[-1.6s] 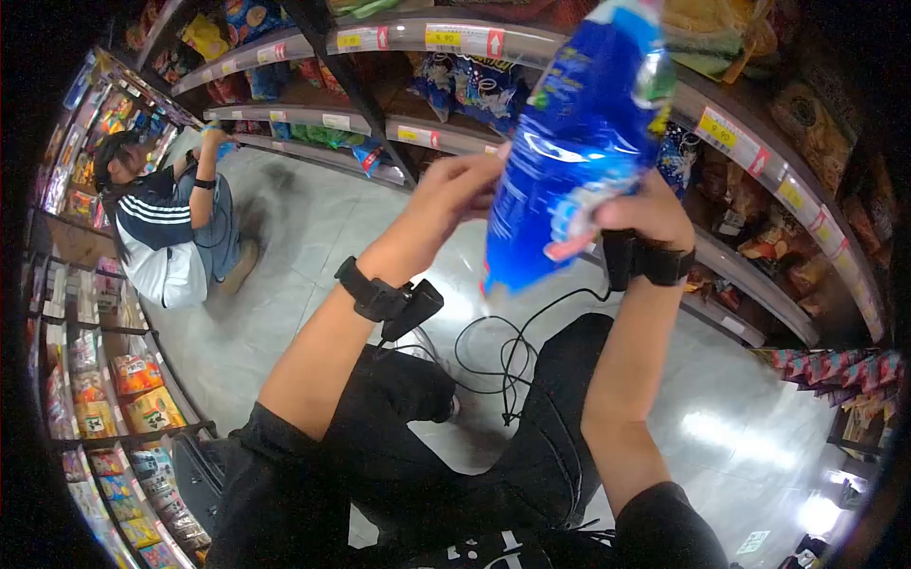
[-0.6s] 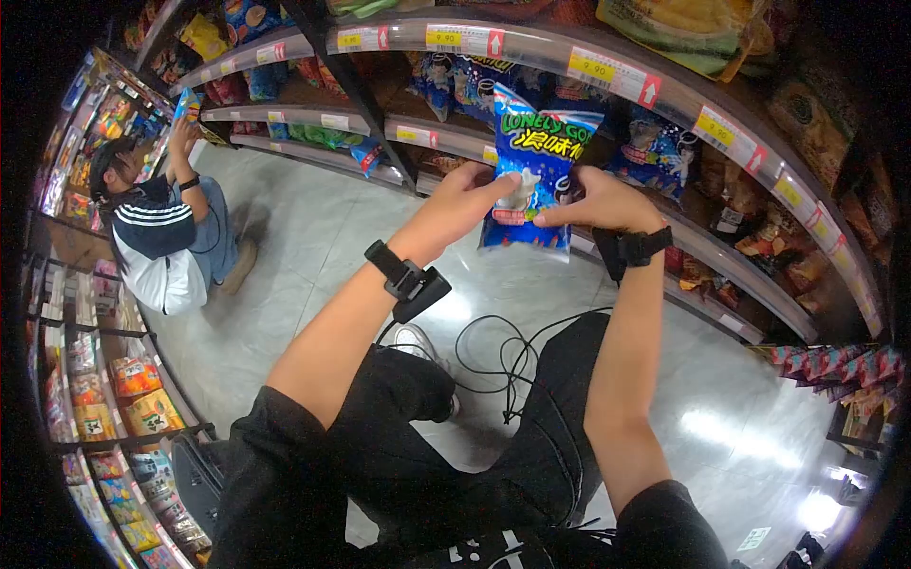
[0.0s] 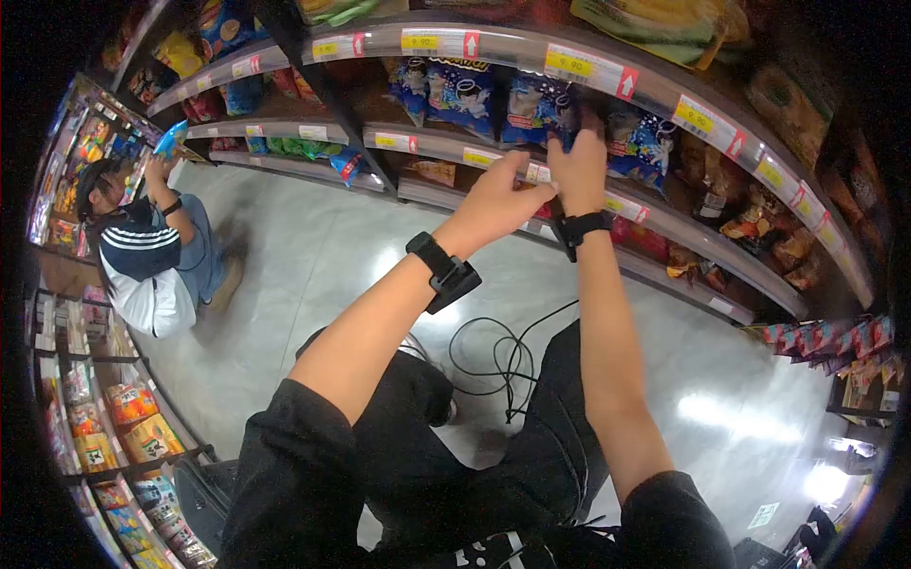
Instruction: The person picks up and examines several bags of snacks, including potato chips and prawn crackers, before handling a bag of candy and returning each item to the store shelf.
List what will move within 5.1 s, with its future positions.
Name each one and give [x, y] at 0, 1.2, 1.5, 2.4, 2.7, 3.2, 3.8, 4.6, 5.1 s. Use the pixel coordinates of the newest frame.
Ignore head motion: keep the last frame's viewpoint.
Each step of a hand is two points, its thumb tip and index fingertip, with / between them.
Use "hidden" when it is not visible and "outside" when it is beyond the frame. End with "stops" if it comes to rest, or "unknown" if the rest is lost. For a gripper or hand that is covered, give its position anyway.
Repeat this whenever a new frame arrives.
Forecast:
blue Lonely God snack bag: [641, 145] [663, 160] [674, 182] [634, 206] [581, 256] [605, 204] [683, 217] [580, 136] [579, 141]
left hand: [552, 186]/[526, 159] [551, 187]/[533, 173] [566, 185]/[555, 181] [623, 204]/[600, 196] [545, 284]/[547, 221] [492, 291]/[520, 167] [526, 261]/[570, 197] [509, 166]/[546, 150] [491, 151]/[546, 145]
right hand: [550, 133]/[582, 111] [663, 144]/[700, 142] [673, 172]/[711, 174] [659, 209]/[668, 177] [688, 185]/[692, 180] [815, 138]/[692, 80] [795, 155]/[706, 75] [702, 153]/[701, 74] [673, 179]/[653, 117]

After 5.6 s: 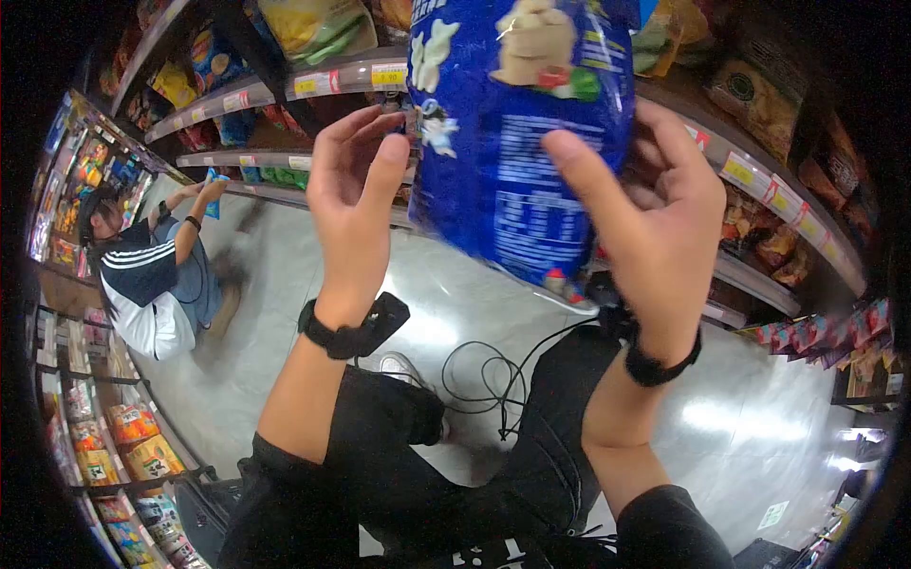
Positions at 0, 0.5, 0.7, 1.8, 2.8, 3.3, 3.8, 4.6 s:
blue Lonely God snack bag: [520, 142] [452, 170] [522, 199] [634, 168] [622, 165] stops
orange and pink potato chip bag: hidden hidden hidden hidden [584, 231] [584, 229] [499, 237] [497, 262]
left hand: [399, 133]/[386, 104] [343, 179]/[448, 149] [390, 200]/[485, 186] [620, 166]/[611, 151] [493, 281]/[490, 277] [439, 266]/[435, 265] [489, 230]/[496, 231] [485, 261]/[494, 257]
right hand: [555, 155]/[591, 100] [557, 198]/[581, 120] [610, 289]/[585, 179] [651, 181]/[659, 182] [591, 247]/[605, 248] [604, 228]/[607, 213] [529, 256]/[528, 258] [530, 253]/[525, 253]

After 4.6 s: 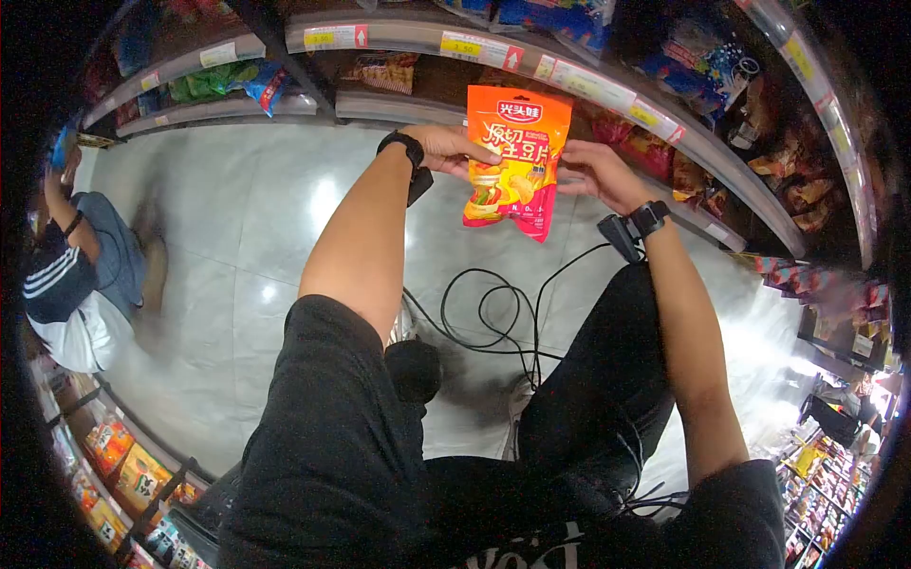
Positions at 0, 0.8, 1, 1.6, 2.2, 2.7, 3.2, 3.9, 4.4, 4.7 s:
orange and pink potato chip bag: [515, 161] [522, 158] [529, 153] [535, 162] [547, 159] [569, 147] [605, 138] [568, 112] hidden hidden
orange and pink potato chip bag: [497, 95] [497, 95] [497, 95] [497, 95] [497, 95] [497, 95] [497, 95] [497, 95] [489, 103] [484, 116]
left hand: [500, 159]/[504, 153] [507, 157]/[509, 154] [508, 150]/[506, 147] [529, 122]/[530, 137] [524, 124]/[530, 129] [532, 85]/[550, 111] [516, 73]/[531, 83] [463, 80]/[474, 83] [460, 81]/[470, 88] [491, 129]/[487, 128]
right hand: [564, 150]/[551, 150] [561, 160]/[550, 149] [565, 153]/[557, 145] [552, 164]/[541, 139] [578, 151]/[577, 147] [560, 160]/[579, 133] [628, 143]/[628, 143] [542, 131]/[540, 131] [536, 119]/[535, 128] [524, 146]/[522, 141]

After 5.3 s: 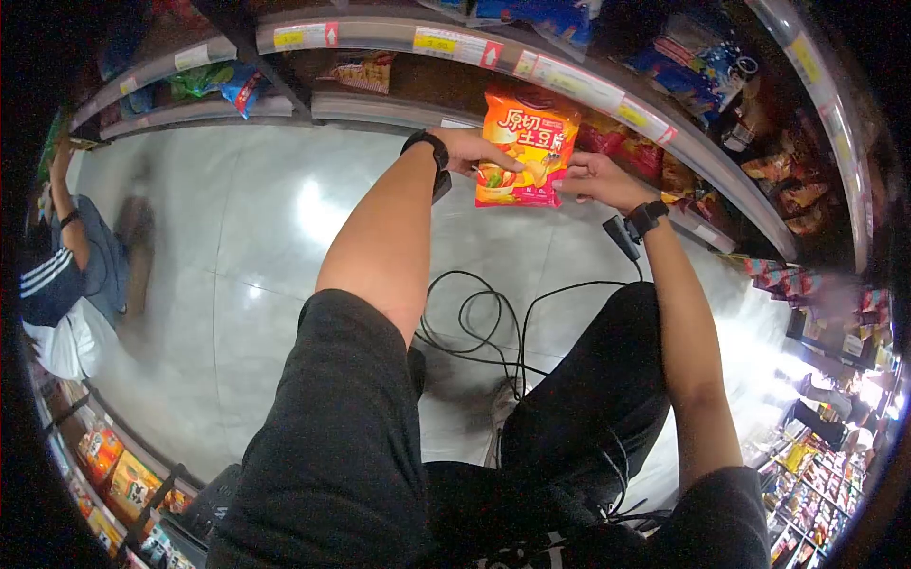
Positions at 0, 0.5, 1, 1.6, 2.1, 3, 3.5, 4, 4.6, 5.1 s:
orange and pink potato chip bag: [525, 152] [527, 152] [528, 153] [538, 149] [518, 141] [521, 158] [478, 121] [478, 98] hidden hidden
green prawn cracker bag: [359, 71] [359, 71] [359, 71] [359, 71] [359, 71] [359, 71] [359, 71] [359, 71] [356, 75] [395, 79]
left hand: [519, 170]/[520, 160] [525, 168]/[524, 161] [522, 164]/[518, 160] [537, 118]/[537, 138] [508, 127]/[516, 133] [534, 125]/[542, 150] [493, 98]/[513, 109] [446, 86]/[458, 98] [370, 95]/[388, 94] [357, 84]/[376, 99]
right hand: [557, 186]/[550, 170] [561, 191]/[549, 171] [562, 188]/[549, 170] [534, 167]/[543, 166] [563, 145]/[564, 149] [531, 146]/[533, 146] [514, 134]/[515, 144] [539, 108]/[546, 98] [388, 76]/[393, 92] [434, 77]/[439, 70]

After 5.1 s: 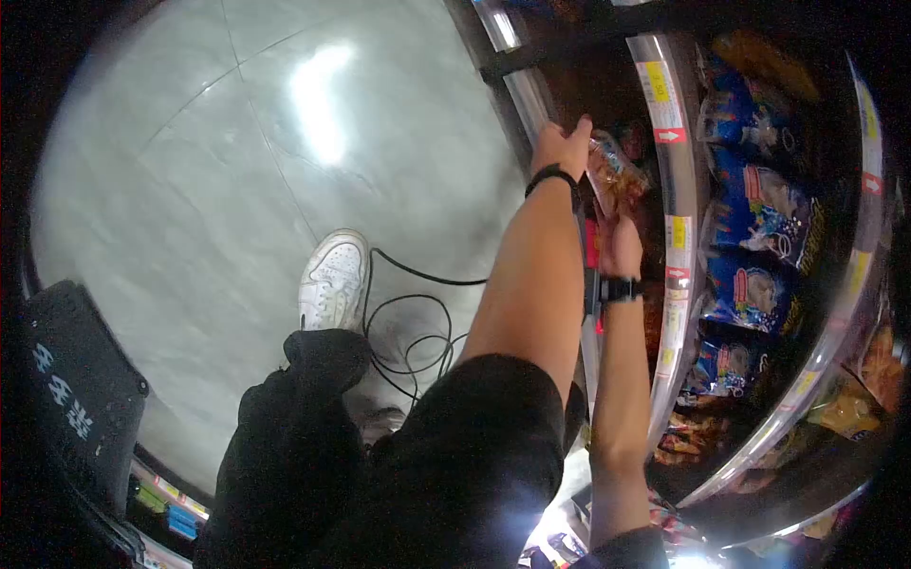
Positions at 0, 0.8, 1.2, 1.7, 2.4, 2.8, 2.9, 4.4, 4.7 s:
green prawn cracker bag: [615, 174] [610, 326] [615, 335] [615, 348] [607, 327] [601, 325] [597, 321] [605, 308] [598, 287]
left hand: [582, 122]/[563, 138] [647, 278]/[629, 286] [639, 281]/[623, 288] [625, 302]/[597, 298] [644, 282]/[619, 306] [635, 284]/[617, 295] [632, 281]/[616, 291] [637, 262]/[619, 286] [629, 236]/[620, 266]
right hand: [621, 197]/[619, 188] [615, 326]/[607, 311] [620, 338]/[606, 326] [614, 343]/[614, 335] [598, 343]/[610, 330] [598, 347]/[593, 331] [593, 344]/[589, 330] [600, 321]/[614, 307] [603, 301]/[600, 299]

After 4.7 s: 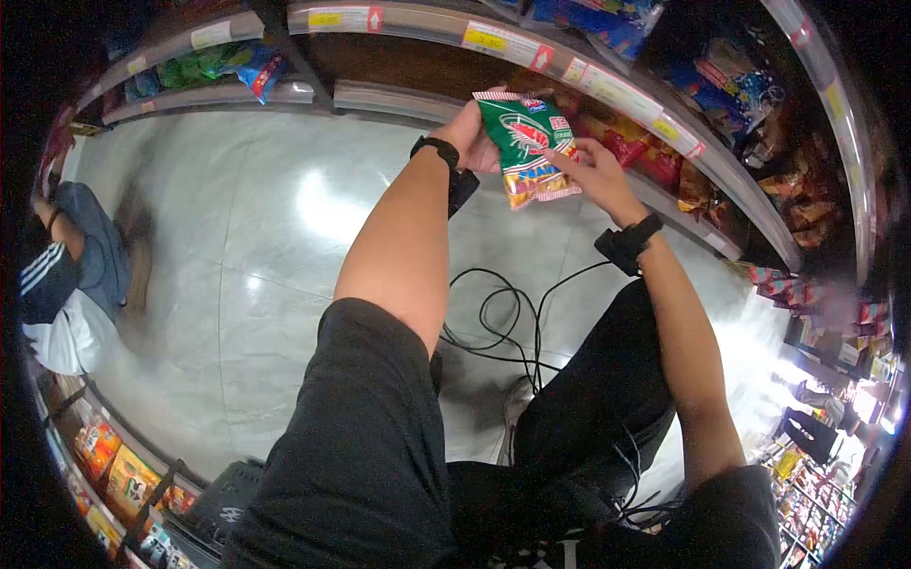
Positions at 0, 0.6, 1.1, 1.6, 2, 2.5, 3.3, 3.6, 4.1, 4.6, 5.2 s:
green prawn cracker bag: [530, 148] [482, 84] [387, 71] [385, 64] stops
black and red potato chip bag: hidden hidden hidden hidden [722, 212] [722, 212] [718, 213] [726, 214] [656, 201] [614, 194] [606, 184]
left hand: [505, 87]/[538, 112] [383, 80]/[422, 84] [406, 89]/[394, 86] [456, 100]/[453, 107] [544, 115]/[541, 122] [544, 121]/[533, 111] [530, 121]/[513, 117] [563, 117]/[560, 119] [588, 130]/[581, 148] [578, 147]/[574, 141] [558, 113]/[561, 125]
right hand: [555, 152]/[566, 151] [499, 89]/[495, 89] [418, 42]/[416, 44] [630, 146]/[628, 147] [646, 162]/[633, 167] [633, 129]/[627, 125] [728, 210]/[721, 202] [730, 203]/[720, 197] [681, 226]/[675, 211] [652, 211]/[637, 206] [626, 201]/[615, 184]

